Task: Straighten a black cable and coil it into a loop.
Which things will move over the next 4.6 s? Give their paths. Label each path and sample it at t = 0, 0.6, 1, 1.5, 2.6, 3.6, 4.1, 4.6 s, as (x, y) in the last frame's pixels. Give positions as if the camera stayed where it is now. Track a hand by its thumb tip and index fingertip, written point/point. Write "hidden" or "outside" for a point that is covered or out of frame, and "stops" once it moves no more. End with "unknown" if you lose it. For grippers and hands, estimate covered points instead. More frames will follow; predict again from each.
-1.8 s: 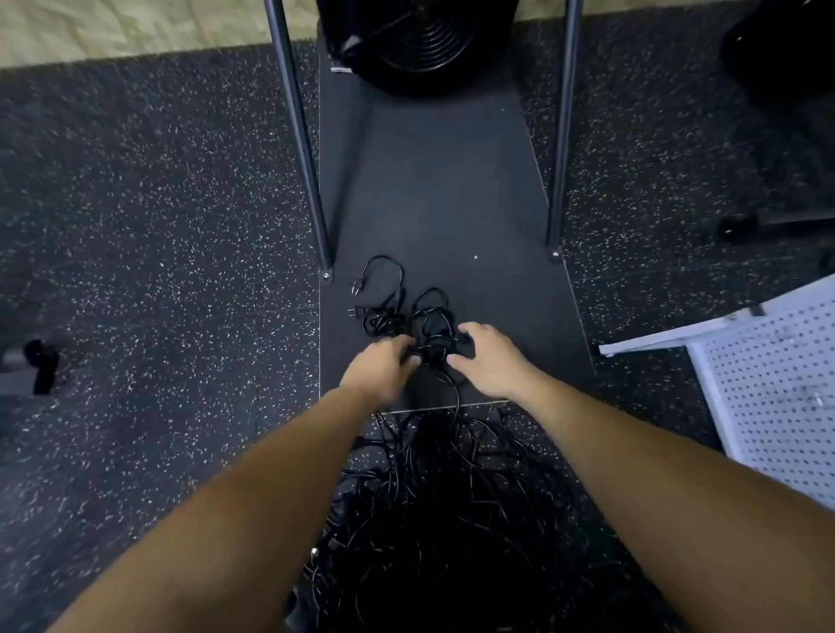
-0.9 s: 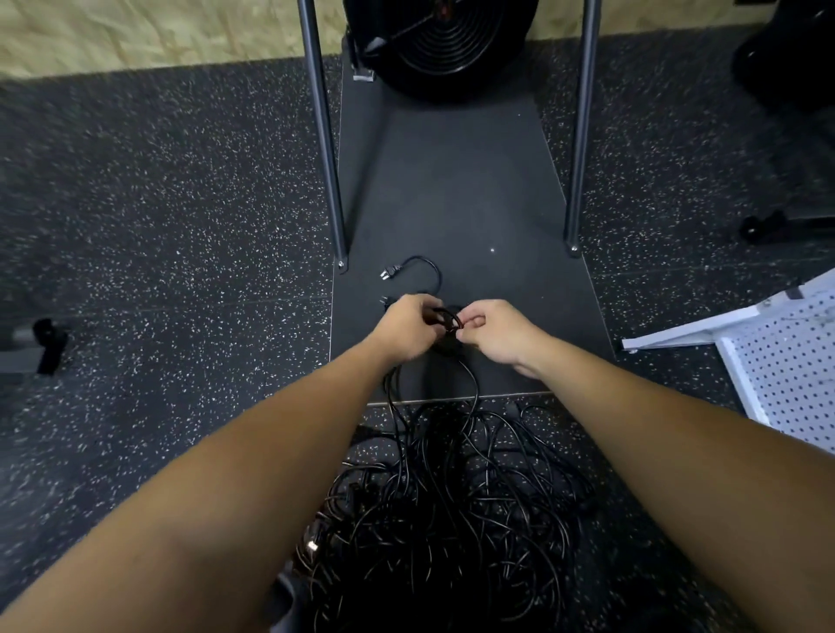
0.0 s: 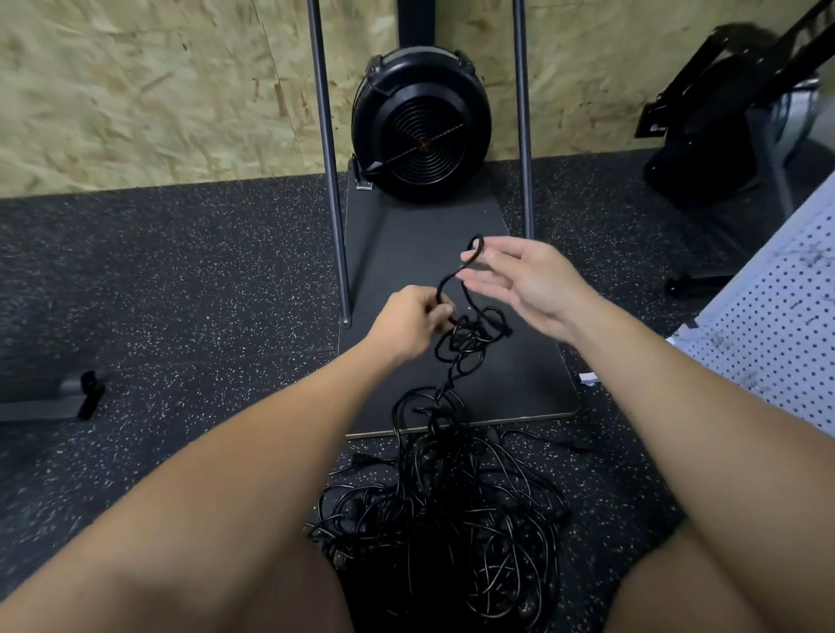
black power cable: (470, 324) (479, 301) (501, 276) (509, 285) (499, 302) (494, 319) (489, 312) (489, 310)
left hand: (446, 310)/(451, 320) (451, 262)/(445, 245) (467, 333)/(470, 317) (463, 318)/(485, 297) (482, 305)/(483, 308) (482, 345)/(481, 310) (466, 296)/(474, 309) (450, 292)/(469, 296)
right hand: (485, 259)/(475, 252) (490, 267)/(487, 269) (531, 215)/(511, 223) (550, 236)/(519, 249) (514, 282)/(508, 270) (517, 272)/(518, 296) (511, 278)/(505, 230) (503, 289)/(506, 288)

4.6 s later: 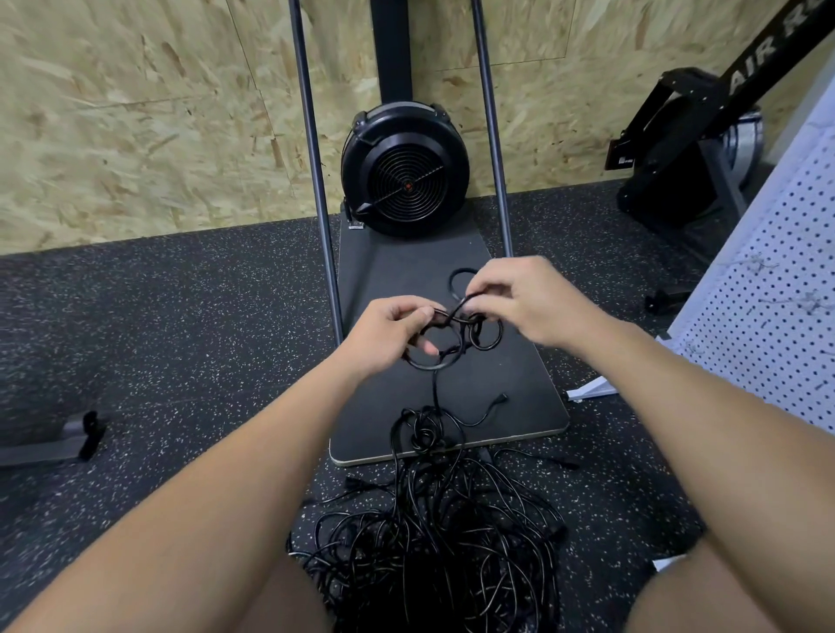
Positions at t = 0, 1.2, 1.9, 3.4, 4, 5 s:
black power cable: (459, 326) (475, 330) (462, 327) (460, 333) (476, 335) (452, 343)
left hand: (425, 312)/(442, 315) (439, 312)/(445, 303) (445, 318)/(438, 316) (424, 283)/(431, 314) (471, 334)/(465, 316) (454, 332)/(441, 327)
right hand: (469, 305)/(472, 305) (499, 267)/(490, 276) (475, 288)/(486, 285) (492, 289)/(489, 300) (492, 264)/(485, 276) (453, 378)/(470, 368)

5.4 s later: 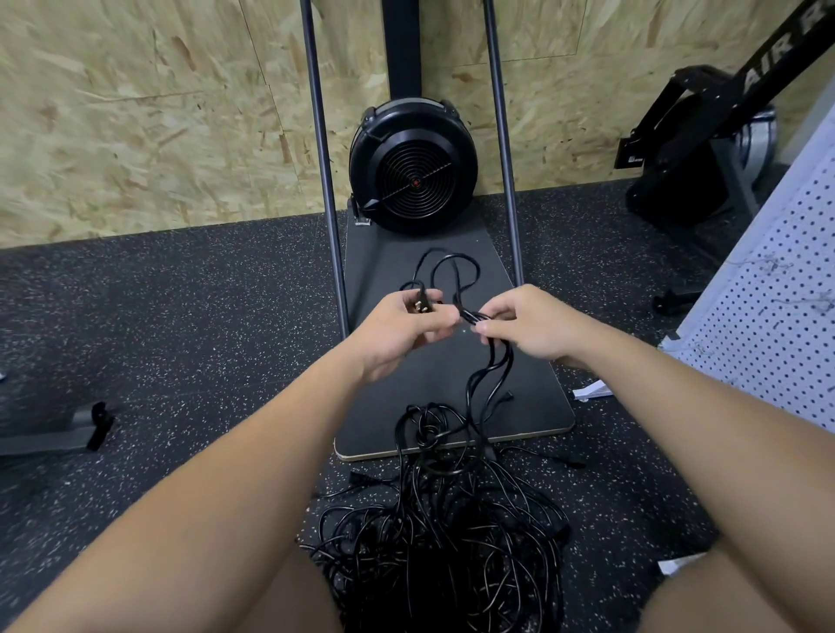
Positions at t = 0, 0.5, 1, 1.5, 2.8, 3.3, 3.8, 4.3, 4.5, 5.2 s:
black power cable: (470, 317) (482, 326) (472, 337) (466, 355) (465, 352) (475, 381) (488, 382) (468, 353) (474, 347) (483, 348)
left hand: (456, 319)/(443, 301) (459, 331)/(460, 329) (414, 316)/(412, 330) (438, 337)/(442, 330) (411, 341)/(408, 348) (402, 319)/(406, 331) (400, 339)/(422, 346) (439, 341)/(458, 339) (440, 335)/(462, 319) (460, 342)/(459, 361)
right hand: (477, 325)/(484, 342) (474, 324)/(467, 316) (527, 247)/(519, 257) (492, 299)/(486, 306) (578, 230)/(564, 236) (559, 251)/(547, 255) (548, 261)/(536, 266) (465, 337)/(457, 316) (495, 325)/(485, 340) (466, 347)/(462, 342)

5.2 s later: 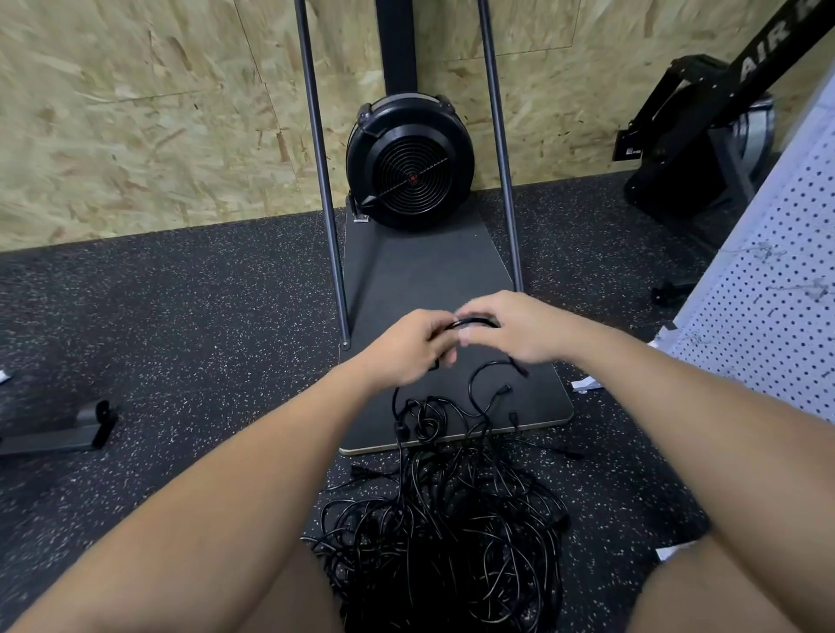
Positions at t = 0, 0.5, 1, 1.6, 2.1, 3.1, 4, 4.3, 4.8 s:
black power cable: (478, 339) (496, 326) (510, 351) (492, 384) (465, 350) (469, 304) (448, 334) (455, 333) (462, 336)
left hand: (455, 334)/(454, 352) (398, 360)/(394, 375) (412, 351)/(386, 360) (426, 307)/(428, 326) (453, 327)/(465, 337) (429, 278)/(439, 293) (464, 295)/(463, 330) (468, 321)/(461, 341) (466, 346)/(473, 332)
right hand: (460, 338)/(457, 333) (525, 316)/(524, 326) (556, 357)/(562, 361) (523, 388)/(541, 393) (483, 340)/(486, 360) (501, 336)/(501, 345) (463, 312)/(470, 307) (467, 324)/(476, 311) (480, 320)/(485, 332)

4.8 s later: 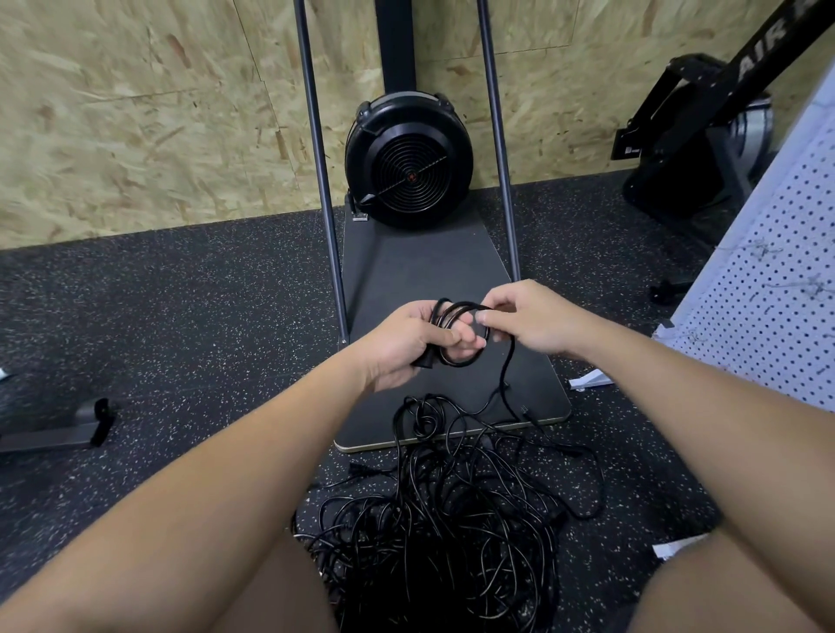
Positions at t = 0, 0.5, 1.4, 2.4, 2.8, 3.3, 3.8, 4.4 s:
black power cable: (459, 333) (458, 334) (423, 312) (429, 326) (414, 334) (443, 327) (424, 310) (409, 328)
left hand: (464, 343)/(470, 329) (467, 296)/(466, 324) (424, 293)/(438, 292) (421, 278)/(427, 298) (391, 295)/(398, 306) (447, 315)/(454, 320) (414, 286)/(426, 284) (391, 321)/(402, 321)
right hand: (477, 317)/(482, 329) (473, 316)/(481, 308) (448, 348)/(443, 349) (445, 341)/(469, 363) (475, 373)/(474, 376) (474, 289)/(470, 300) (516, 409)/(522, 426) (479, 323)/(481, 317)

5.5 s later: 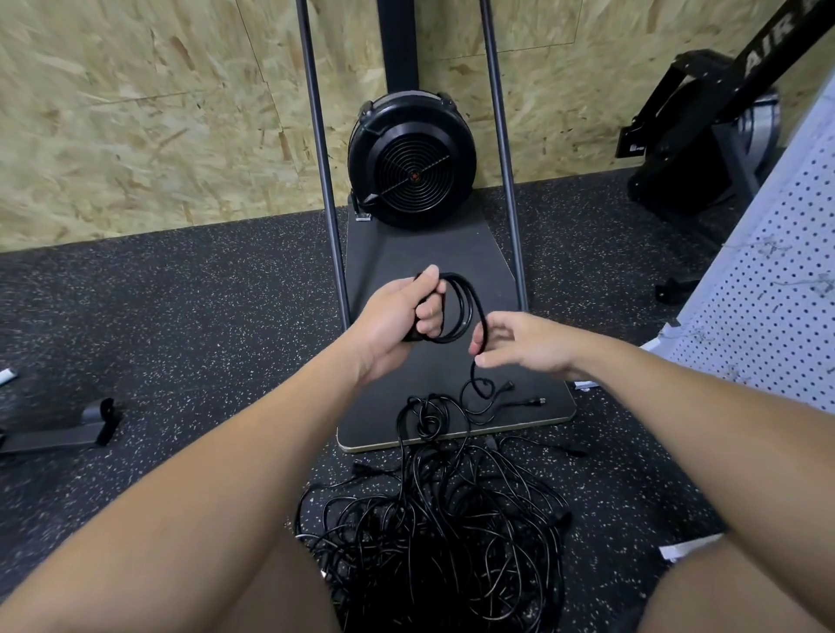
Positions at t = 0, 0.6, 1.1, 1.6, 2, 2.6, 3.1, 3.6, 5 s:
black power cable: (446, 311) (406, 300) (455, 323) (421, 289) (423, 292) (427, 312) (444, 306) (410, 308) (471, 358)
left hand: (435, 269)/(441, 291) (412, 274)/(420, 283) (460, 285)/(461, 310) (399, 252)/(404, 275) (424, 268)/(429, 281) (440, 290)/(434, 311) (446, 279)/(443, 292) (428, 275)/(424, 292) (462, 362)/(453, 347)
right hand: (478, 366)/(475, 350) (454, 342)/(475, 361) (470, 289)/(477, 276) (490, 359)/(491, 341) (487, 351)/(488, 357) (445, 339)/(466, 328) (473, 364)/(488, 335) (467, 337)/(461, 349) (479, 338)/(495, 350)

